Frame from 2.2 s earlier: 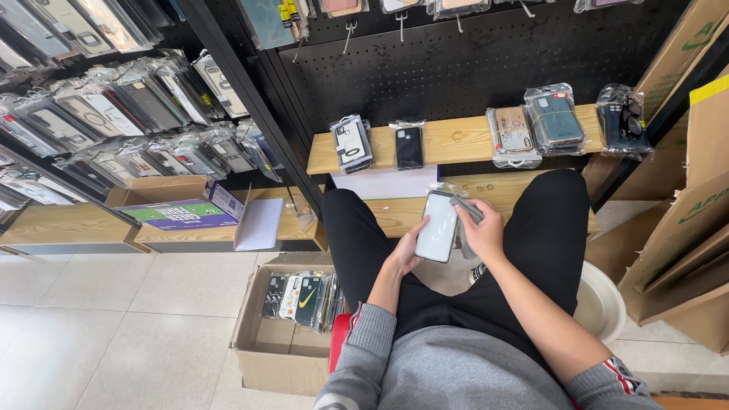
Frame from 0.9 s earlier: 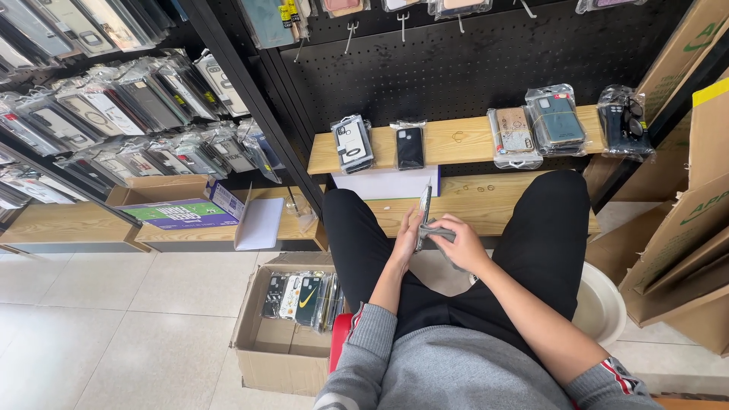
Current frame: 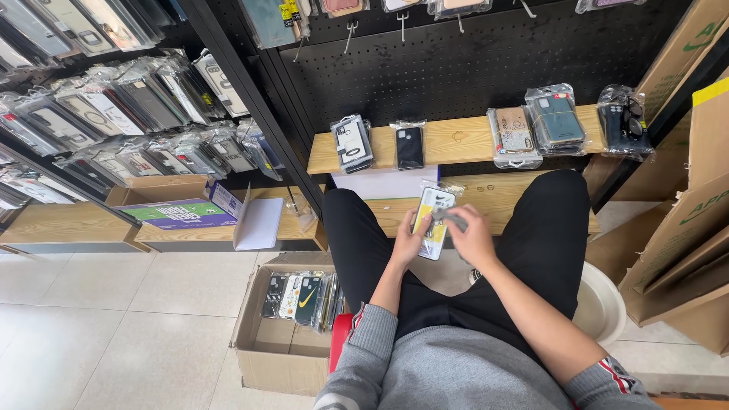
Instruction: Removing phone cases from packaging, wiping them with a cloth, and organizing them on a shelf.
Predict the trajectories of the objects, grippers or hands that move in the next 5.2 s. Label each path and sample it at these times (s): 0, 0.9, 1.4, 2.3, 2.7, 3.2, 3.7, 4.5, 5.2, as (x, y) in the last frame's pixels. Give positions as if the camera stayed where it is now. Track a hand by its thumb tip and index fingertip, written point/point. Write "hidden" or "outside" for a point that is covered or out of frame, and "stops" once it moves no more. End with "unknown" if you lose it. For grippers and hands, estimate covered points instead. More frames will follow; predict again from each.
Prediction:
white and yellow phone case in plastic bag: (432, 223) (441, 202) (411, 150) stops
grey cleaning cloth: (452, 219) (467, 235) (467, 234) (463, 236) (463, 236) (461, 236) (459, 237) (463, 222) (446, 224)
boxed white phone case with black ring: (351, 141) (351, 141) (351, 141) (355, 139) (357, 138) (360, 141) (371, 173) (453, 221) (445, 214)
left hand: (431, 215)/(429, 207) (434, 224)/(431, 218) (405, 166)/(400, 168) (349, 159)/(341, 165) (352, 158)/(343, 160) (353, 154)/(348, 158) (383, 189)/(374, 182) (447, 228)/(440, 213) (446, 203)/(438, 201)
right hand: (445, 221)/(444, 214) (449, 208)/(452, 209) (452, 215)/(459, 211) (450, 218)/(454, 214) (448, 219)/(453, 214) (447, 220)/(452, 215) (445, 220)/(452, 216) (460, 203)/(466, 192) (438, 221)/(437, 209)

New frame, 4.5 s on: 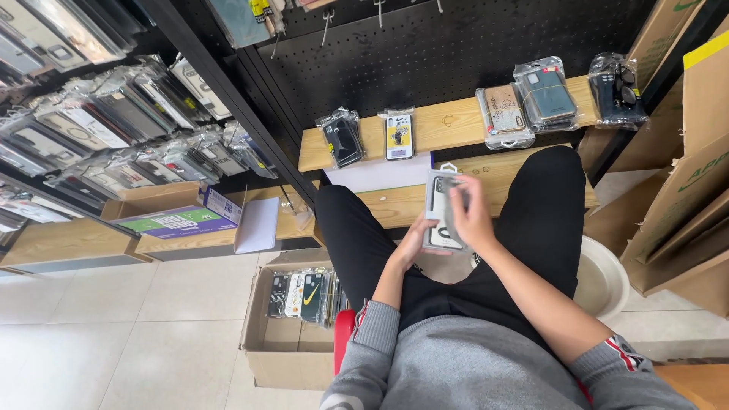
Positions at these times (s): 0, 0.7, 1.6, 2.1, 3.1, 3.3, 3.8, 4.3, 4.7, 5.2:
grey cleaning cloth: (456, 210) (439, 213) (454, 201) (456, 201) (433, 224) (434, 222) (436, 225) (464, 199) (436, 221) (458, 201)
boxed white phone case with black ring: (444, 211) (433, 205) (444, 216) (445, 220) (427, 207) (430, 205) (420, 206) (441, 212) (409, 202) (435, 209)
left hand: (440, 217)/(433, 203) (434, 194)/(428, 191) (438, 210)/(433, 202) (430, 205)/(442, 211) (410, 196)/(431, 206) (407, 195)/(432, 202) (414, 197)/(424, 199) (437, 207)/(433, 198) (412, 195)/(404, 189) (436, 202)/(432, 196)
right hand: (451, 191)/(456, 179) (431, 211)/(428, 198) (450, 200)/(442, 188) (448, 200)/(441, 191) (422, 228)/(413, 225) (426, 226)/(417, 223) (424, 228)/(419, 223) (453, 196)/(448, 188) (427, 225)/(420, 220) (445, 200)/(440, 193)

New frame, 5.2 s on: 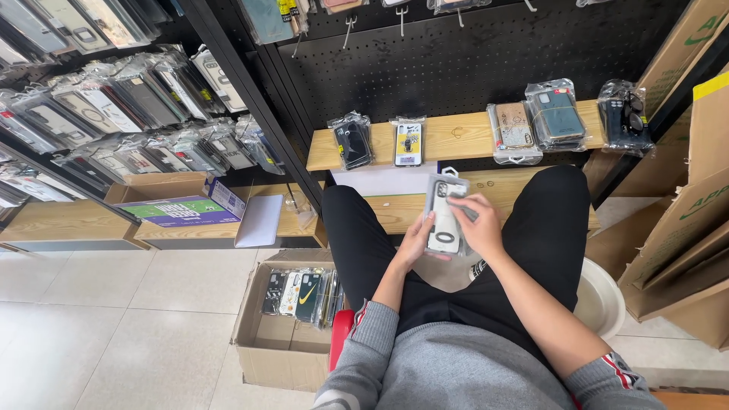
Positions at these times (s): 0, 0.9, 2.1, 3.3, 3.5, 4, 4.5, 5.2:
grey cleaning cloth: (466, 210) (463, 223) (464, 205) (484, 204) (463, 217) (477, 212) (472, 215) (457, 216)
boxed white phone case with black ring: (445, 214) (430, 206) (454, 229) (454, 217) (437, 201) (438, 204) (435, 203) (437, 233)
left hand: (447, 207)/(442, 202) (416, 205)/(423, 203) (454, 255)/(450, 218) (453, 240)/(450, 211) (440, 221)/(427, 199) (436, 219)/(425, 198) (436, 210)/(431, 208) (430, 200)/(452, 212)
right hand: (453, 208)/(448, 200) (443, 205)/(444, 198) (458, 206)/(450, 197) (475, 189)/(476, 183) (448, 206)/(447, 200) (464, 195)/(465, 189) (458, 198)/(459, 191) (443, 214)/(440, 208)

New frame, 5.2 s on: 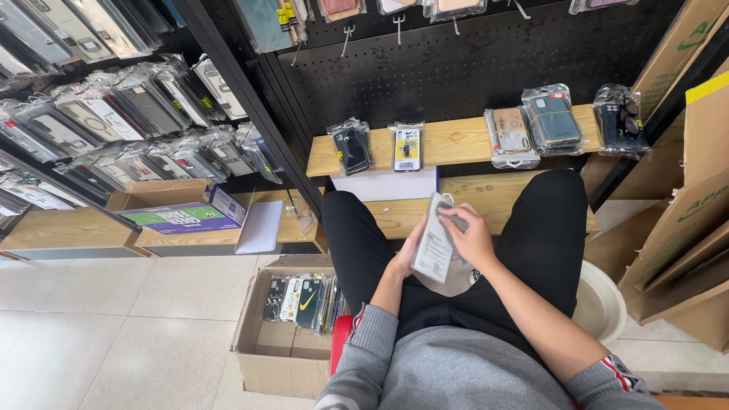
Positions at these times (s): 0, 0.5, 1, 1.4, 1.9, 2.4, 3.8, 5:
grey cleaning cloth: (456, 221) (436, 238) (440, 232) (465, 213) (471, 220) (473, 223) (454, 223) (435, 241)
boxed white phone case with black ring: (436, 238) (420, 229) (431, 236) (440, 245) (436, 238) (436, 238) (434, 245) (419, 232)
left hand: (429, 205)/(451, 217) (400, 207)/(421, 212) (418, 211)/(436, 223) (442, 215)/(456, 229) (428, 211)/(452, 224) (430, 213)/(451, 227) (446, 210)/(450, 219) (396, 207)/(418, 215)
right hand: (442, 219)/(439, 213) (422, 242)/(418, 237) (426, 234)/(422, 229) (452, 209)/(449, 203) (460, 205)/(460, 201) (464, 207)/(465, 203) (438, 218)/(437, 213) (420, 249)/(417, 243)

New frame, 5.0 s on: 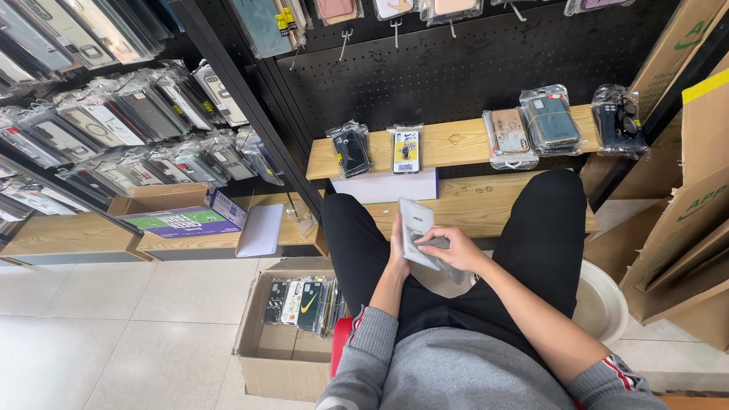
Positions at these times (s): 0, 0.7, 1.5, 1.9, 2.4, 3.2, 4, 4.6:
grey cleaning cloth: (435, 243) (454, 226) (445, 230) (459, 231) (474, 216) (470, 217) (465, 214) (445, 223)
boxed white phone case with black ring: (419, 233) (432, 239) (432, 243) (435, 235) (433, 234) (448, 238) (443, 229) (433, 233)
left hand: (397, 209)/(418, 217) (418, 216)/(437, 227) (424, 205)/(437, 215) (444, 224)/(426, 210) (435, 217)/(427, 216) (449, 228)/(450, 231) (445, 237)/(453, 221) (438, 235)/(441, 225)
right hand: (421, 250)/(417, 245) (441, 223)/(439, 217) (429, 231)/(429, 224) (449, 214)/(450, 207) (466, 204)/(466, 200) (457, 209)/(458, 206) (456, 209)/(453, 204) (438, 223)/(433, 217)

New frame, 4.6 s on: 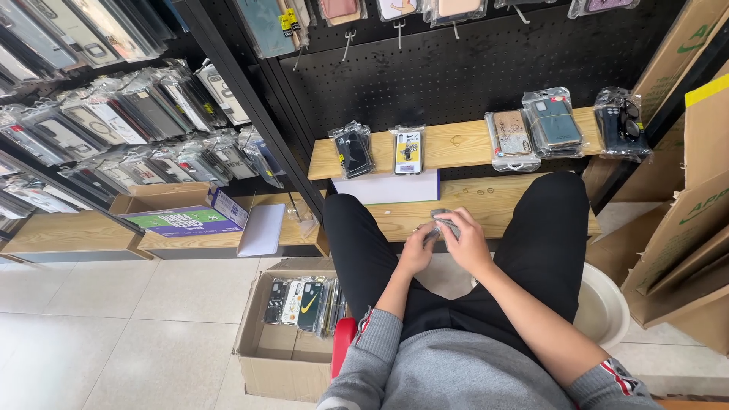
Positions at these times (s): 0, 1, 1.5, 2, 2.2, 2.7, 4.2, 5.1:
grey cleaning cloth: (447, 224) (459, 228) (448, 228) (432, 243) (425, 252) (419, 251) (426, 249) (432, 245)
boxed white phone case with black ring: (434, 233) (436, 235) (431, 241) (421, 236) (417, 235) (417, 235) (428, 245) (417, 240)
left hand: (439, 235)/(442, 226) (427, 212)/(416, 219) (417, 212)/(436, 222) (402, 210)/(420, 214) (402, 211)/(424, 216) (401, 213)/(424, 216) (423, 219)/(436, 230) (413, 216)/(421, 229)
right hand: (440, 224)/(435, 218) (446, 216)/(444, 211) (438, 224)/(437, 219) (421, 243)/(416, 239) (412, 251)/(409, 247) (411, 254)/(408, 250) (413, 249)/(410, 245) (419, 241)/(414, 237)

